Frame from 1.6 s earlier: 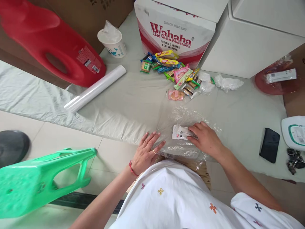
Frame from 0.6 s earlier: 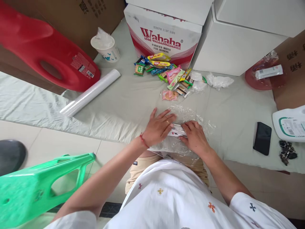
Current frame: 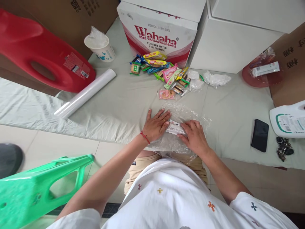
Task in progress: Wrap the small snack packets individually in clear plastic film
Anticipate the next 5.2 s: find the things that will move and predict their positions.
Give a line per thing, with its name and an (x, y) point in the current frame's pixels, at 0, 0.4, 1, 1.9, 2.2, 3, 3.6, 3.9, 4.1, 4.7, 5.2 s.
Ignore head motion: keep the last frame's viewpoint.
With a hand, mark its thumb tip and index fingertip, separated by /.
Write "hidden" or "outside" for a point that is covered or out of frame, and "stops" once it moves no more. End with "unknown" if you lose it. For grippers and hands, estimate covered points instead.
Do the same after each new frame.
white snack packet: (176, 128) (179, 130) (181, 130) (181, 130) (184, 131) (180, 130) (180, 130) (179, 129) (178, 130) (183, 129) (180, 130)
clear plastic film sheet: (180, 129) (180, 130) (180, 131) (180, 124) (181, 123) (176, 128) (176, 129) (175, 129) (179, 130) (187, 129) (183, 131)
left hand: (168, 122)/(173, 114) (154, 131)/(158, 117) (149, 144)/(152, 144) (145, 102)/(144, 97) (179, 132)/(184, 127) (153, 124)/(154, 121) (155, 117)/(150, 121) (149, 116)/(145, 116) (164, 124)/(158, 125) (173, 124)/(173, 126) (174, 135)/(177, 124)
right hand: (179, 135)/(180, 125) (187, 144)/(188, 132) (197, 155)/(193, 154) (210, 125)/(209, 123) (188, 111)/(189, 108) (184, 138)/(178, 139) (183, 138)/(180, 141) (182, 139)/(176, 140) (181, 142)/(173, 140) (180, 139)/(171, 132) (195, 125)/(195, 123)

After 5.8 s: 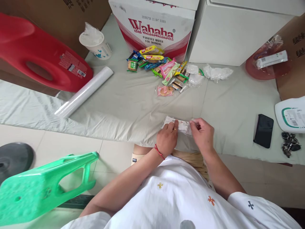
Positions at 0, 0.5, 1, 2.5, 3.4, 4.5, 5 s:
white snack packet: (179, 125) (178, 125) (176, 125) (178, 126) (180, 121) (173, 135) (195, 127)
clear plastic film sheet: (180, 126) (179, 125) (176, 125) (177, 126) (180, 122) (173, 135) (195, 127)
left hand: (174, 131)/(177, 121) (174, 134)/(175, 118) (166, 125)/(172, 121) (173, 128)/(175, 120) (167, 116)/(167, 104) (173, 120)/(169, 113) (164, 119)/(163, 115)
right hand: (190, 121)/(190, 124) (175, 132)/(175, 121) (181, 131)/(174, 121) (180, 130)/(180, 114) (183, 126)/(177, 119) (177, 133)/(172, 135) (203, 131)/(198, 132)

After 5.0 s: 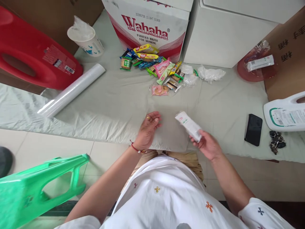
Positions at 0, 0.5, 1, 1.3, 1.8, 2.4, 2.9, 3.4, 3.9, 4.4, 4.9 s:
white snack packet: (189, 126) (264, 61) (255, 62) stops
clear plastic film sheet: (189, 126) (264, 61) (255, 62) stops
clear plastic film sheet: (213, 74) (213, 74) (209, 72) (203, 76) (171, 123) (175, 126) (166, 125) (164, 125) (164, 123) (165, 117) (158, 120)
left hand: (159, 118)/(158, 114) (131, 129)/(134, 127) (133, 133)/(136, 131) (147, 135)/(147, 134) (173, 124)/(169, 129) (164, 127)/(160, 131) (147, 123)/(143, 126) (136, 118)/(134, 123) (140, 115)/(138, 117) (155, 124)/(161, 131) (167, 130)/(170, 131)
right hand: (197, 130)/(193, 131) (278, 65)/(253, 74) (215, 78)/(215, 73) (209, 90)/(213, 91) (181, 129)/(183, 133) (191, 119)/(186, 116) (188, 123)/(190, 123) (196, 126)/(196, 127) (181, 136)/(173, 134) (178, 132)/(174, 132) (170, 134)/(170, 129)

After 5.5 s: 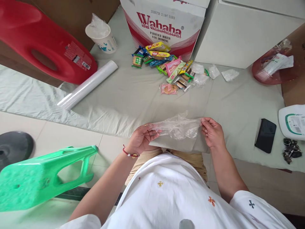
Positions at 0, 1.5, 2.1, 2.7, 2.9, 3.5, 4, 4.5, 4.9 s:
clear plastic film sheet: (177, 127) (180, 128) (179, 119) (176, 117) (177, 121) (180, 124) stops
left hand: (153, 125)/(154, 126) (162, 123)/(160, 125) (167, 115)/(170, 114) (164, 136)/(167, 136) (153, 140)/(158, 142) (164, 122)/(164, 113) (166, 117)/(166, 105) (163, 117)/(163, 104) (163, 117)/(162, 104)
right hand: (201, 119)/(202, 120) (196, 106)/(197, 109) (197, 99)/(196, 100) (195, 132)/(198, 137) (205, 131)/(208, 136) (208, 139)/(209, 142) (192, 119)/(192, 107) (192, 90)/(192, 87) (184, 91)/(186, 80)

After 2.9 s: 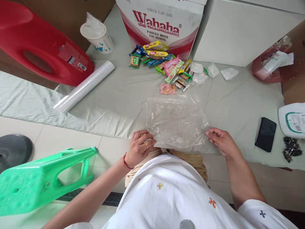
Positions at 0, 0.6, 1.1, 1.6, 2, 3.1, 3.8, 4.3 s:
clear plastic film sheet: (176, 122) (179, 124) (181, 124) (182, 122) (180, 122) (181, 120) (180, 124) (179, 124)
brown snack packet with white ends: (181, 83) (181, 83) (181, 83) (181, 83) (182, 84) hidden (183, 118) (179, 124)
left hand: (153, 142)/(157, 143) (163, 123)/(163, 114) (166, 118)/(164, 105) (162, 118)/(161, 105) stops
right hand: (205, 132)/(207, 136) (208, 139)/(209, 142) (191, 119)/(191, 107) (191, 90)/(191, 87) (183, 91)/(185, 80) unknown

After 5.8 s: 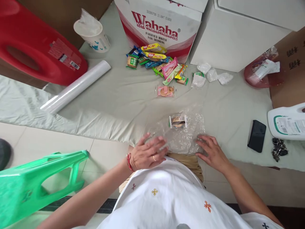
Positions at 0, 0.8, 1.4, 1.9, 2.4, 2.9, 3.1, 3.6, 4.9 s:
clear plastic film sheet: (177, 130) (187, 130) (187, 132) (177, 131) (189, 129) (186, 129) (184, 129) (173, 134) (180, 136)
left hand: (162, 154)/(167, 146) (166, 128)/(169, 125) (174, 129)/(176, 125) (147, 127)/(148, 124) (180, 138)/(198, 137) (168, 122)/(168, 114) (163, 120)/(167, 120) (150, 119)/(153, 120) (167, 133)/(173, 123)
right hand: (198, 152)/(194, 142) (195, 130)/(192, 126) (163, 151)/(160, 149) (162, 155)/(158, 150) (161, 152)/(154, 149) (163, 163)/(159, 154) (180, 144)/(172, 141) (194, 118)/(191, 117) (196, 149)/(191, 148)

